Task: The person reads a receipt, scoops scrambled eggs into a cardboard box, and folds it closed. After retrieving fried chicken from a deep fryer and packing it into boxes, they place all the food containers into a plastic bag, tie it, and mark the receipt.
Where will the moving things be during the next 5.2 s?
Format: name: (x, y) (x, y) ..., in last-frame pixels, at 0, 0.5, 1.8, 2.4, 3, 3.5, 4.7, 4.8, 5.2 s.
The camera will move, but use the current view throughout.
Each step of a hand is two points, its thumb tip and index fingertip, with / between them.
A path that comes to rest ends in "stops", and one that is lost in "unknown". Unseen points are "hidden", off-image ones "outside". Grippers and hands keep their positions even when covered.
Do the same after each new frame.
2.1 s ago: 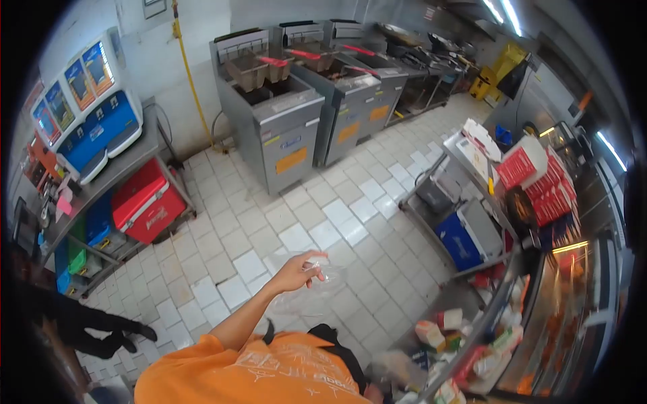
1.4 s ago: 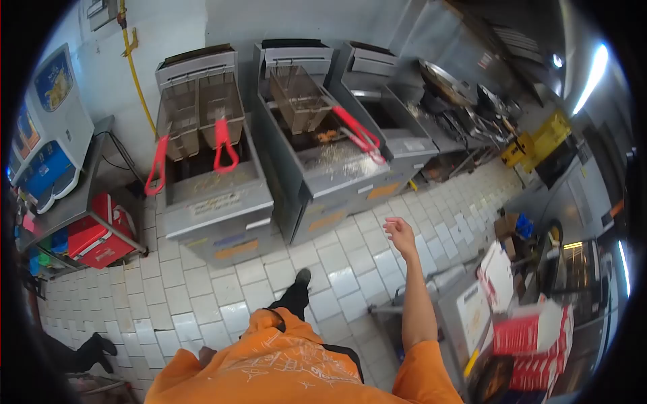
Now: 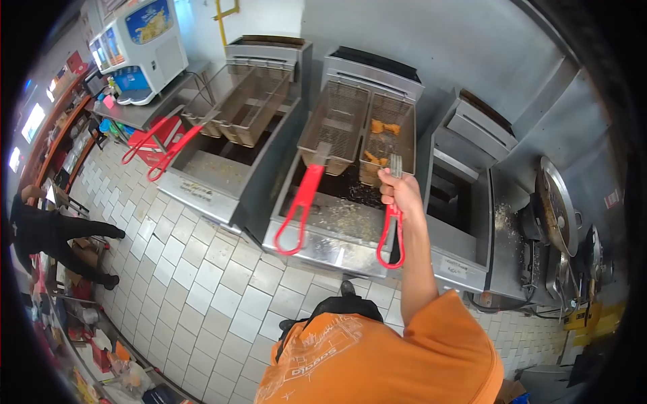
small brown cardboard box: hidden hidden hidden hidden (74, 361) (58, 335) stops
left hand: (259, 351)/(254, 345) (179, 336)/(170, 324) unknown
right hand: (380, 173)/(387, 172) (292, 301)/(296, 303) unknown

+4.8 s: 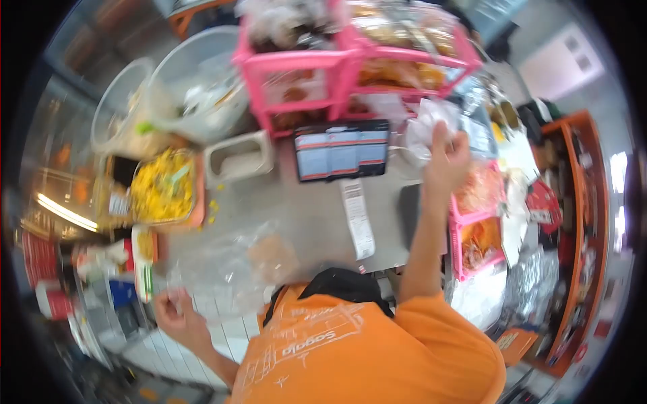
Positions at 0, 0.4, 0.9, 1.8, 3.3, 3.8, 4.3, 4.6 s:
clear plastic bag: (227, 271) (223, 274) (245, 261) (201, 272) (257, 278) (245, 277) (194, 304) (193, 310)
small brown cardboard box: (271, 259) (271, 259) (271, 258) (242, 265) (262, 256) stops
white napkin: (430, 129) (249, 278) hidden hidden hidden hidden hidden hidden
wrapped black plastic spoon: hidden hidden hidden hidden (457, 102) (391, 225) (214, 305) (260, 260)
left hand: (178, 289)/(176, 296) (171, 306)/(166, 308) (244, 286)/(220, 254) (229, 255)/(232, 245) (185, 281)/(154, 287) (188, 296)/(169, 282) (168, 321)/(162, 291) (173, 318)/(168, 293)
right hand: (438, 128)/(438, 137) (238, 276)/(237, 270) (300, 275)/(287, 220) (262, 305)/(232, 293) (469, 96)/(473, 99) (438, 173)/(425, 185) (223, 291)/(232, 293) (261, 271)/(264, 272)

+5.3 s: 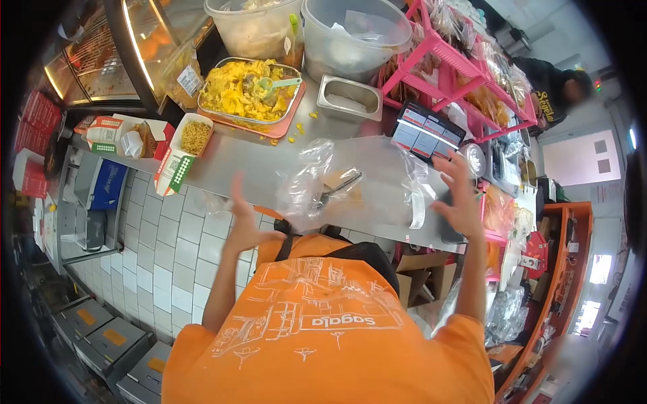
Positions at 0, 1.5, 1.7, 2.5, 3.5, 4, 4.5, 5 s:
clear plastic bag: (329, 184) (330, 167) (350, 181) (354, 193) (378, 218) (380, 223) (377, 219) (361, 176)
small brown cardboard box: (342, 190) (333, 198) (347, 205) hidden hidden hidden hidden hidden
left hand: (285, 217)/(250, 172) (319, 151)/(319, 149) (326, 175)/(334, 174) (351, 198)/(346, 196) (370, 212)/(377, 203) (373, 214)/(378, 207) (375, 213)/(382, 207) (373, 189)/(366, 180)
right hand: (421, 209)/(430, 163) (387, 235)/(410, 197) (388, 216)/(401, 183) (348, 87)/(345, 89) (376, 191)/(375, 188) (381, 201)/(375, 196) (378, 199)/(374, 192) (370, 200)/(368, 198)

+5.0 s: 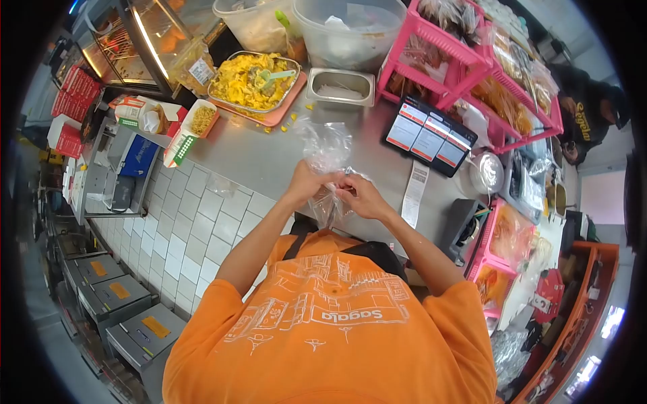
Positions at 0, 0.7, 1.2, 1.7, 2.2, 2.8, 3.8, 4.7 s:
clear plastic bag: (328, 167) (330, 175) (323, 178) (318, 172) (327, 184) (331, 191) (331, 191) (337, 175)
long printed receipt: (413, 196) (413, 196) (413, 196) (413, 196) (408, 202) (396, 208) (377, 252) (341, 204)
left hand: (342, 182)/(339, 173) (342, 196)/(348, 192) (338, 188)/(337, 182) (339, 189)/(338, 185) (332, 193)/(331, 188) (406, 188)/(410, 178) (368, 247)/(386, 236) (341, 202)/(353, 188)
right hand: (337, 194)/(339, 192) (353, 190)/(354, 186) (346, 182)/(348, 181) (346, 191)/(347, 186) (421, 177)/(423, 183) (388, 282)/(403, 263) (425, 240)/(417, 223) (373, 166)/(384, 170)

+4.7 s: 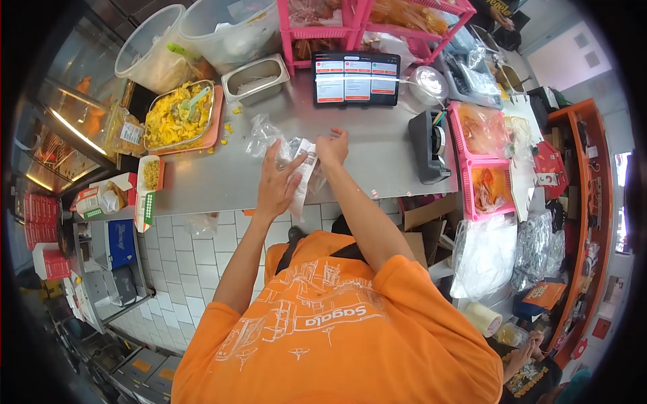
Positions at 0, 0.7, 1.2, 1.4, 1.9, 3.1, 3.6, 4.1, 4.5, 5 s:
clear plastic bag: (283, 151) (304, 156) (294, 152) (297, 155) (315, 167) (306, 164) (554, 214) hidden hidden hidden
long printed receipt: (109, 201) (109, 201) (109, 201) (109, 201) (109, 201) (109, 201) (109, 201) (109, 201) (109, 201) (124, 203)
paper box of noodles: (149, 188) (149, 188) (149, 188) (149, 188) (149, 188) (149, 188) (149, 188) (149, 188) (149, 188) (183, 192)
paper box of fried chicken bites: (96, 202) (96, 202) (96, 202) (96, 202) (96, 202) (96, 202) (96, 202) (96, 202) (96, 202) (111, 200)
red and white chicken meal box: (125, 190) (125, 190) (125, 190) (125, 190) (125, 190) (125, 190) (125, 190) (125, 190) (125, 190) (146, 189)
left hand: (300, 174)/(304, 156) (299, 176)/(308, 154) (306, 181)/(308, 156) (305, 180)/(307, 154) (300, 174)/(304, 154) (300, 188)/(296, 162) (405, 200)/(407, 189) (267, 271)/(267, 268) (129, 241)/(133, 238) (125, 212)/(124, 206)
right hand: (316, 130)/(329, 129) (446, 179)/(441, 174) (310, 169)/(318, 175) (303, 178)/(321, 180) (434, 153)/(431, 167) (303, 177)/(322, 153) (549, 234)/(549, 249) (449, 131)/(444, 123) (165, 179)/(174, 179) (205, 177)/(208, 172)

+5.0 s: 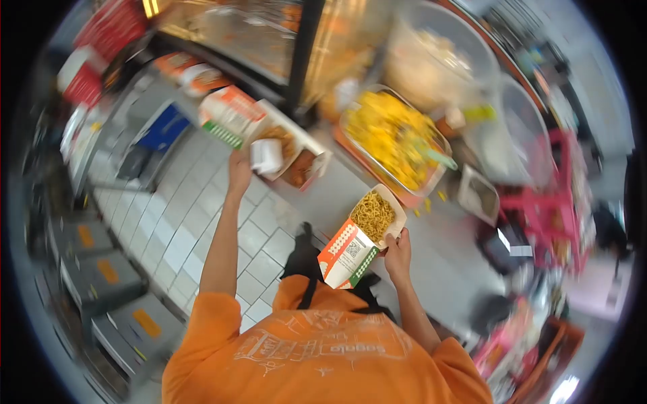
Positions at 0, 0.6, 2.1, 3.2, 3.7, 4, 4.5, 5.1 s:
long printed receipt: (266, 156) (423, 264) (307, 349) (471, 299) stops
paper box of noodles: (364, 232) (490, 299) (328, 238) hidden hidden (466, 234) stops
paper box of fried chicken bites: (250, 131) (411, 247) (412, 246) (412, 246) (412, 246) (412, 246) (419, 235) (331, 218)
red and white chicken meal box: (301, 164) (434, 256) (437, 254) (437, 254) (437, 254) (437, 254) (434, 257) (432, 251)
left hand: (247, 155)/(248, 145) (396, 258)/(381, 240) (297, 349)/(294, 349) (468, 314)/(482, 291) (469, 320)/(486, 297) (447, 300)/(445, 292) (409, 257)/(400, 255) (306, 249)/(301, 238)
right hand: (389, 235)/(391, 228) (441, 307)/(456, 289) (354, 260)/(344, 264) (463, 340)/(470, 340) (478, 327)/(485, 330) (469, 351)/(481, 348) (452, 276)/(451, 268) (451, 274)/(451, 267)

